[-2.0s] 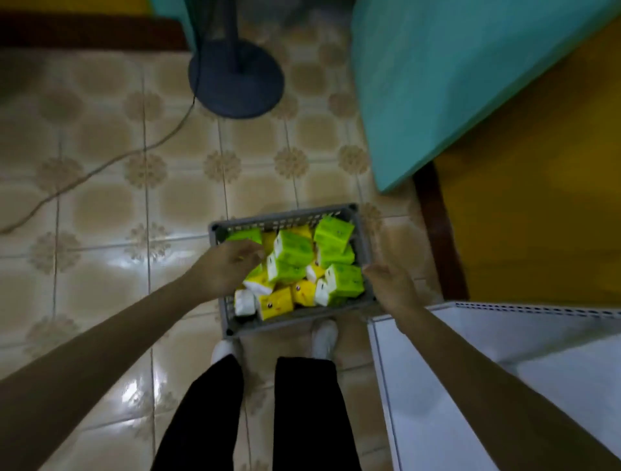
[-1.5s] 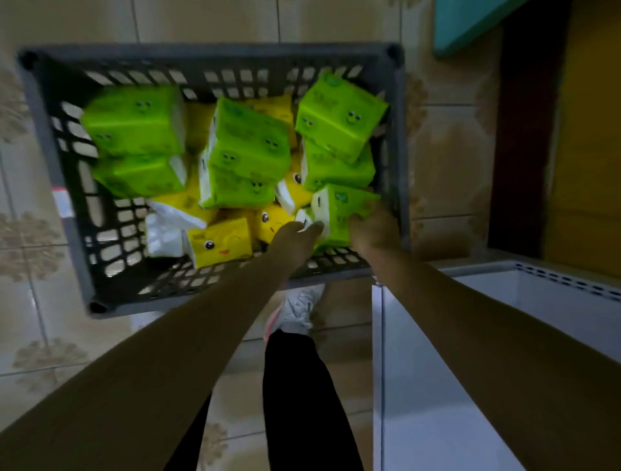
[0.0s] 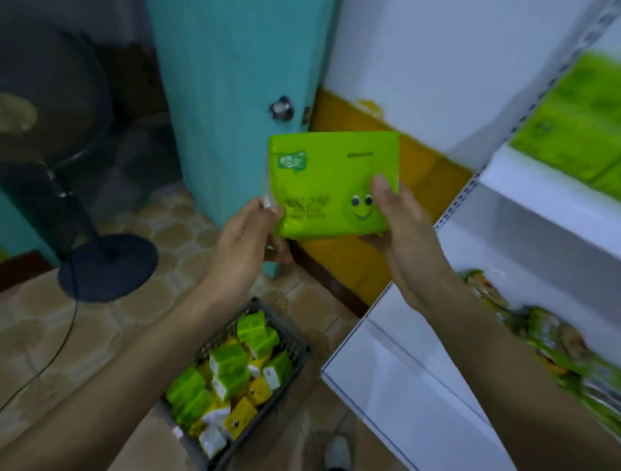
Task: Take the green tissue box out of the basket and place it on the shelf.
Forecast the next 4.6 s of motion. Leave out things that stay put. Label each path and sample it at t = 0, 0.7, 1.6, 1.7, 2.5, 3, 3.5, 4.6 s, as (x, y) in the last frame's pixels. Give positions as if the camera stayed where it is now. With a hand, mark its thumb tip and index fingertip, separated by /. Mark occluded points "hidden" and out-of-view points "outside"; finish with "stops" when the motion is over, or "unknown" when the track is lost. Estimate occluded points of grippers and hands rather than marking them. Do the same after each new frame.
green tissue pack: (335, 185) outside (576, 95) stops
green tissue pack: (229, 361) (229, 361) (229, 361) (229, 361) (229, 361) (230, 357) (235, 255) outside
left hand: (281, 201)/(285, 222) outside (470, 69)/(475, 78) (393, 117)/(413, 123) (212, 397)/(214, 396) (217, 362)/(214, 365) (204, 292)/(199, 263) outside
right hand: (372, 176)/(354, 163) outside outside (545, 98)/(561, 83) (240, 374)/(247, 379) (240, 341)/(240, 351) (255, 250)/(249, 240) outside

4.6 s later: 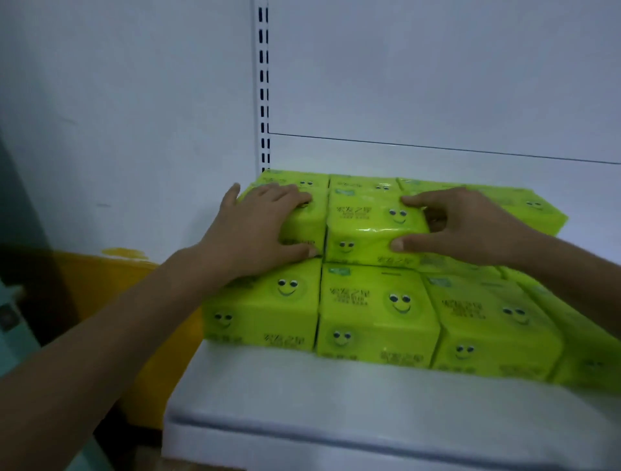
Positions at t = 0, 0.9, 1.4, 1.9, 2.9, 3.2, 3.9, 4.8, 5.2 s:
green tissue pack: outside outside outside outside hidden hidden (515, 224) (450, 228) (450, 228)
left hand: (320, 247)/(311, 190) outside outside outside unknown

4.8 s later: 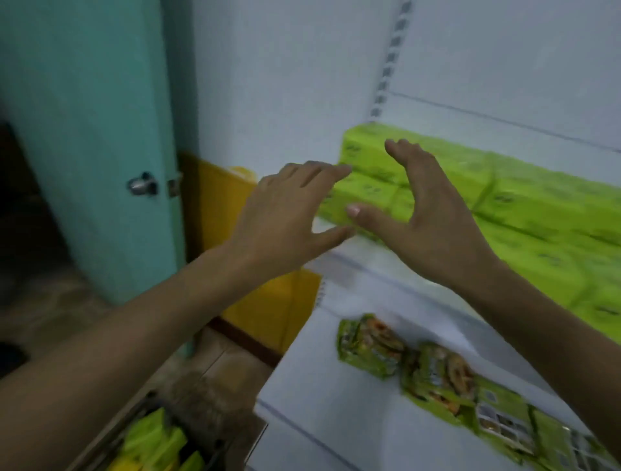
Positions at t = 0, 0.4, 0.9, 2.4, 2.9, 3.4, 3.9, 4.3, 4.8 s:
green tissue pack: outside outside outside outside (434, 289) outside outside hidden hidden
left hand: (355, 226)/(348, 169) outside outside outside (381, 342)/(356, 244) outside outside/(618, 175) (288, 344)/(269, 290) outside
right hand: (344, 208)/(386, 137) outside/(49, 300) outside outside/(55, 292) (418, 352)/(560, 313) outside outside (330, 366)/(331, 286) outside

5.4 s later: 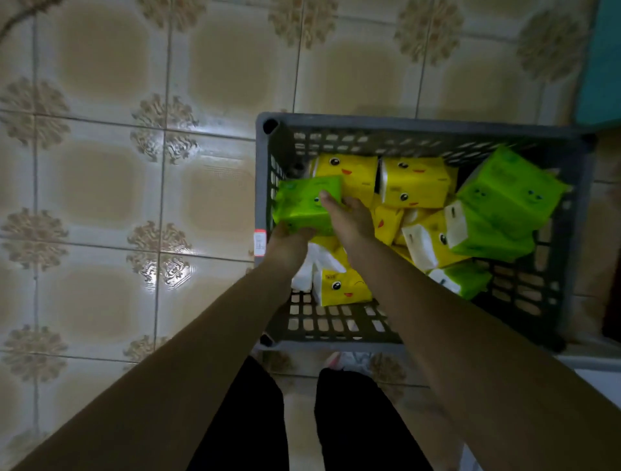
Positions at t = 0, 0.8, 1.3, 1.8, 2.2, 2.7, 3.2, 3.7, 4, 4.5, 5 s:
green tissue pack: (512, 189) (512, 189) (512, 189) (512, 189) (512, 189) (512, 189) (512, 189) (512, 189) (512, 189) outside hidden

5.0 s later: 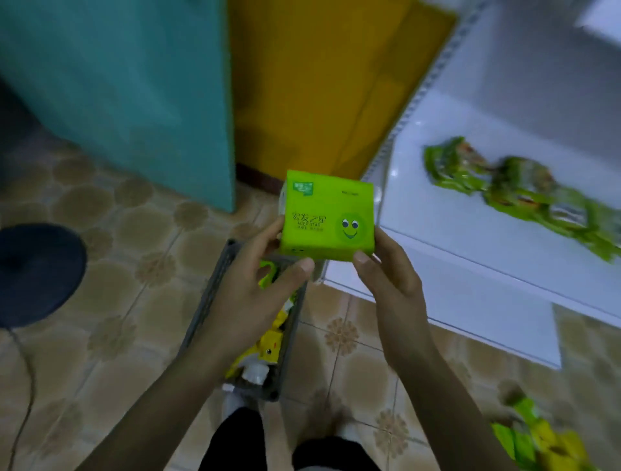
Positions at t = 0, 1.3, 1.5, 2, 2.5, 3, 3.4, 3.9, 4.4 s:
green tissue pack: (328, 216) outside outside outside hidden hidden hidden hidden hidden
green tissue pack: (257, 280) (257, 280) (257, 280) (257, 280) (257, 280) (257, 280) (257, 280) (248, 276) (201, 257)
left hand: (315, 255)/(295, 210) outside outside outside (463, 232)/(423, 205) (268, 329)/(259, 328) (271, 302)/(260, 305) (246, 285)/(236, 285) (191, 292)/(170, 287)
right hand: (356, 256)/(362, 224) outside outside outside (511, 219)/(490, 198) (312, 267)/(307, 268) (264, 268)/(266, 272) (251, 273)/(255, 276) (228, 235)/(222, 235)

